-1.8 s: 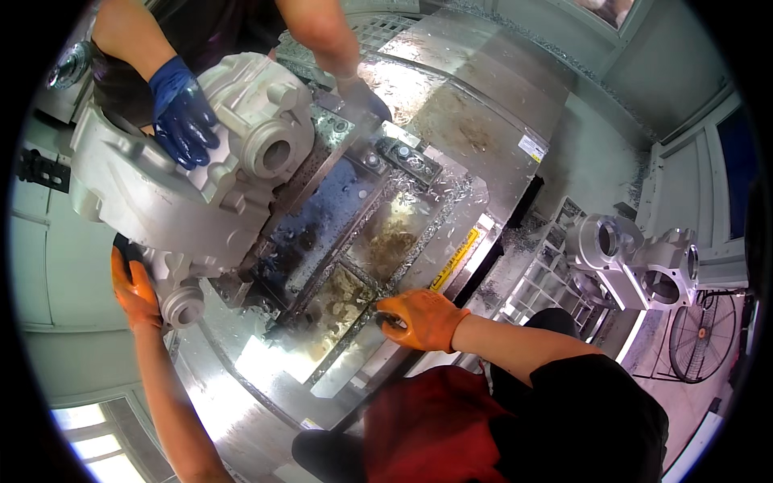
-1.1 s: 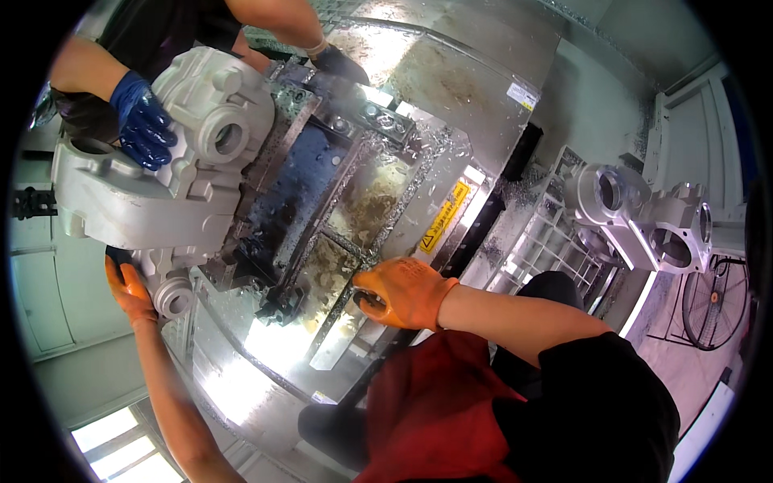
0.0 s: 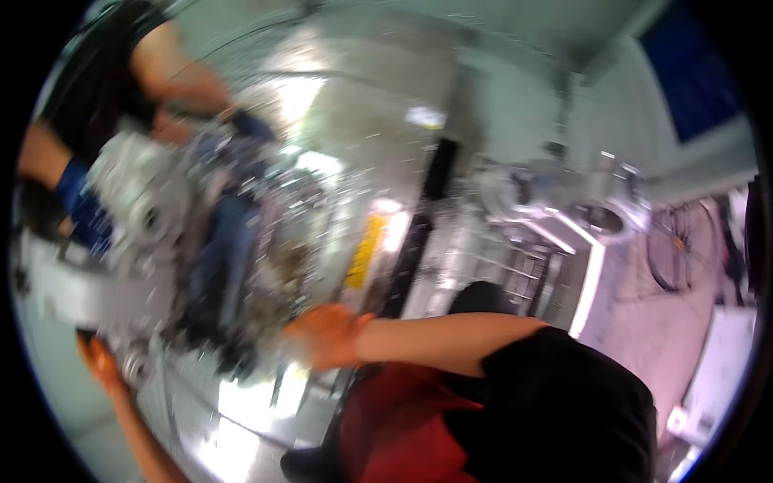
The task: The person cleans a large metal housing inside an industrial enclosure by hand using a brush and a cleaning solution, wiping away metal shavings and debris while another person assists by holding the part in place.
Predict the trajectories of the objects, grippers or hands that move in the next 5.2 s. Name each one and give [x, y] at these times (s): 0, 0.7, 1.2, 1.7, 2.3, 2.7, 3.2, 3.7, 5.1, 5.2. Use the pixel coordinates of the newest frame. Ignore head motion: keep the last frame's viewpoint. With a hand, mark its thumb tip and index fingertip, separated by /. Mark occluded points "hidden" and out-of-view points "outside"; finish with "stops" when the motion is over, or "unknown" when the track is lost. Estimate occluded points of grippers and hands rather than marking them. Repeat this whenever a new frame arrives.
small dark metal bolt: [296, 347] [305, 345] [308, 343] [311, 340] [312, 337] [310, 341] [263, 399] [250, 468] [277, 448] [277, 448]
left hand: [93, 337]/[82, 328] [96, 339]/[83, 332] [100, 337]/[85, 331] [101, 334]/[87, 327] [99, 334]/[85, 327] [96, 331]/[83, 324] [96, 333]/[84, 327] [75, 338]/[77, 323] [63, 378]/[65, 365] [66, 379]/[65, 365]
right hand: [294, 357]/[294, 339] [301, 353]/[300, 337] [301, 351]/[299, 332] [305, 349]/[303, 330] [307, 345]/[306, 327] [306, 350]/[305, 333] [263, 413]/[258, 400] [252, 473]/[244, 470] [279, 456]/[266, 452] [281, 457]/[268, 453]

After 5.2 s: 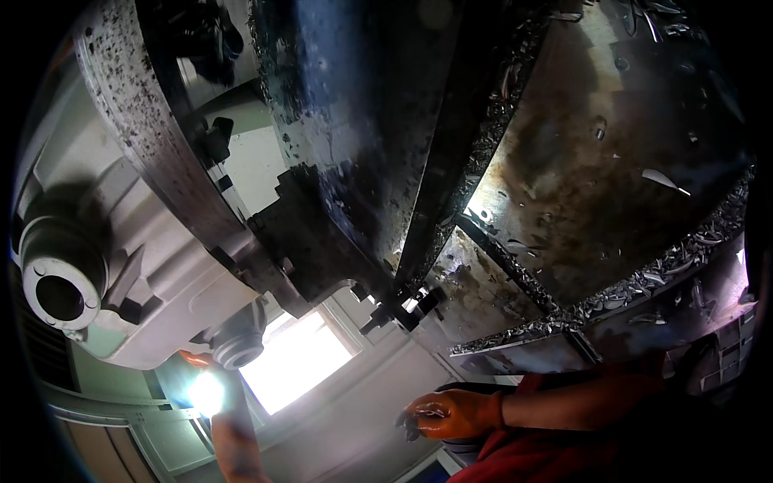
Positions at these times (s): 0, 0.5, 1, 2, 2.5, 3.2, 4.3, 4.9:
left hand: [176, 340]/[178, 316] [196, 329]/[186, 313] [206, 328]/[193, 315] [212, 297]/[194, 277] [205, 271]/[190, 261] [184, 309]/[183, 290] unknown
right hand: [417, 432]/[405, 421] [418, 430]/[403, 418] [414, 431]/[402, 420] [249, 188]/[223, 155] [362, 145]/[325, 144] [350, 270]/[332, 285] [387, 398]/[354, 391] [370, 383]/[332, 365]

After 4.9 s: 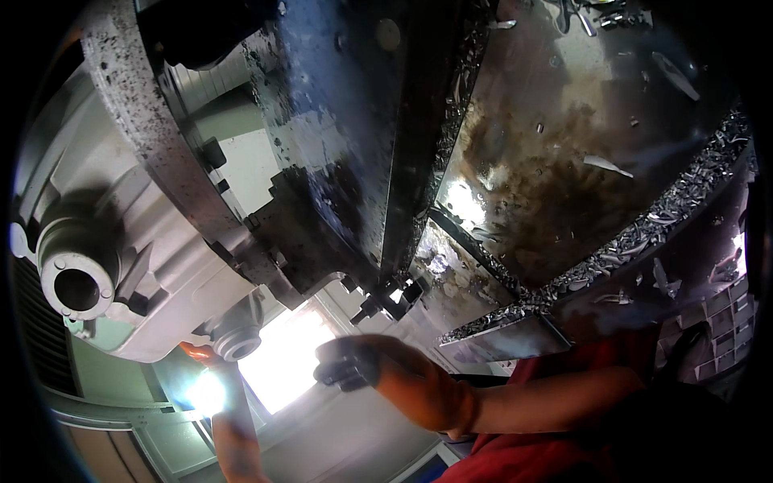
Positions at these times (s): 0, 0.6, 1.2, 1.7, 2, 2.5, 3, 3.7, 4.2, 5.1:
right hand: [358, 367]/[323, 351] [344, 325]/[319, 299] [352, 195]/[344, 221] [487, 370]/[463, 345] [464, 357]/[446, 325] [496, 348]/[466, 316] [557, 348]/[511, 328] [592, 337]/[545, 308] [582, 330]/[558, 288] [553, 377]/[510, 361]

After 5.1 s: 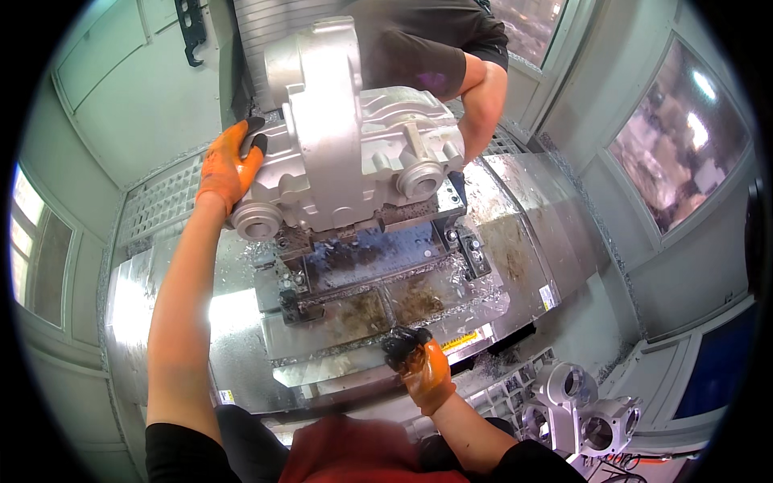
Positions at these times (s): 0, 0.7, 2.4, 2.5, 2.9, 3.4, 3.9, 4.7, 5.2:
right hand: [424, 334]/[406, 332] [423, 334]/[406, 333] [413, 335]/[392, 332] [413, 335]/[391, 332] [416, 336]/[389, 331] [415, 337]/[388, 331] [415, 336]/[387, 331] [413, 336]/[395, 333] [407, 334]/[388, 330]

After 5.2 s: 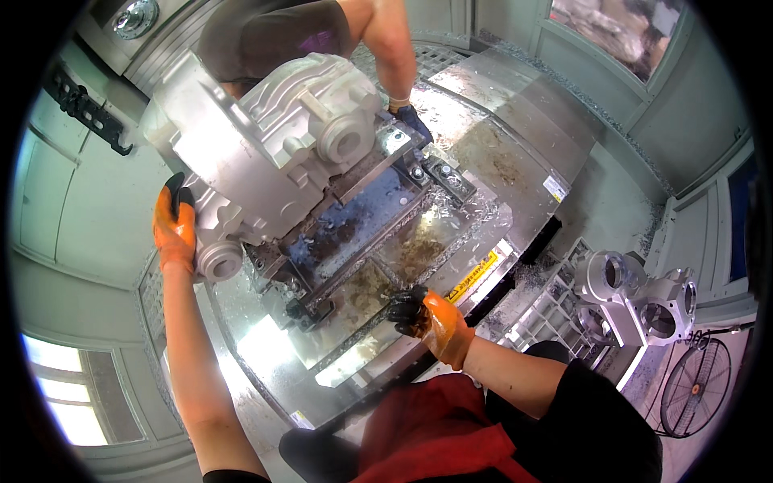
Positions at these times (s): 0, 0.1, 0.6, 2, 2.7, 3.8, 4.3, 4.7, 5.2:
left hand: [183, 202]/[169, 185] [185, 201]/[171, 184] [181, 203]/[168, 186] [197, 174]/[189, 165] [158, 188]/[154, 180] unknown
right hand: [418, 292]/[397, 297] [423, 293]/[402, 295] [416, 297]/[396, 300] [368, 346]/[363, 336] [292, 325]/[266, 333] [295, 273]/[272, 275] [303, 277]/[277, 280] [327, 256]/[313, 265] [327, 270]/[321, 285]

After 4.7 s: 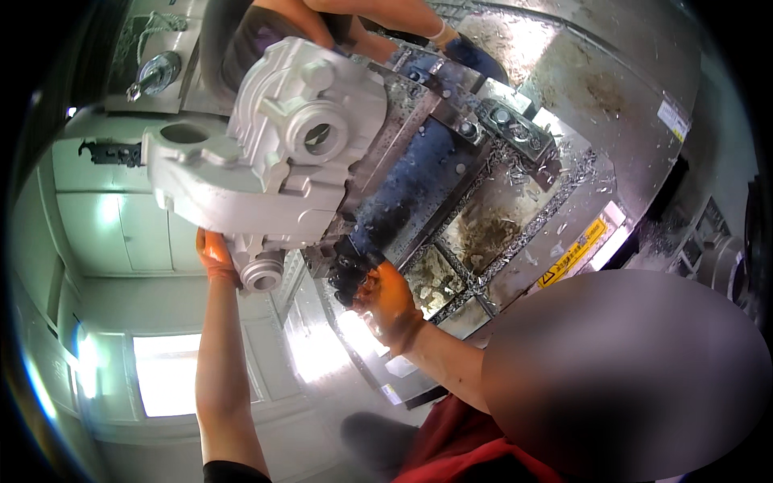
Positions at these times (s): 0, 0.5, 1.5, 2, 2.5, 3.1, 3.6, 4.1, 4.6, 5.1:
left hand: [212, 218]/[215, 209] [215, 217]/[215, 207] [216, 219]/[215, 210] [204, 220]/[205, 209] [207, 216]/[213, 209] [215, 218]/[214, 206] [214, 214]/[212, 203] [209, 219]/[209, 209] [228, 217]/[225, 208] [230, 207]/[225, 201]
right hand: [370, 253]/[355, 265] [371, 268]/[362, 287] [368, 281]/[355, 290] [362, 282]/[342, 290] [363, 259]/[349, 270] [355, 217]/[344, 219] [377, 182]/[366, 180] [407, 202]/[400, 206] [449, 144]/[431, 156] [452, 128]/[429, 136]

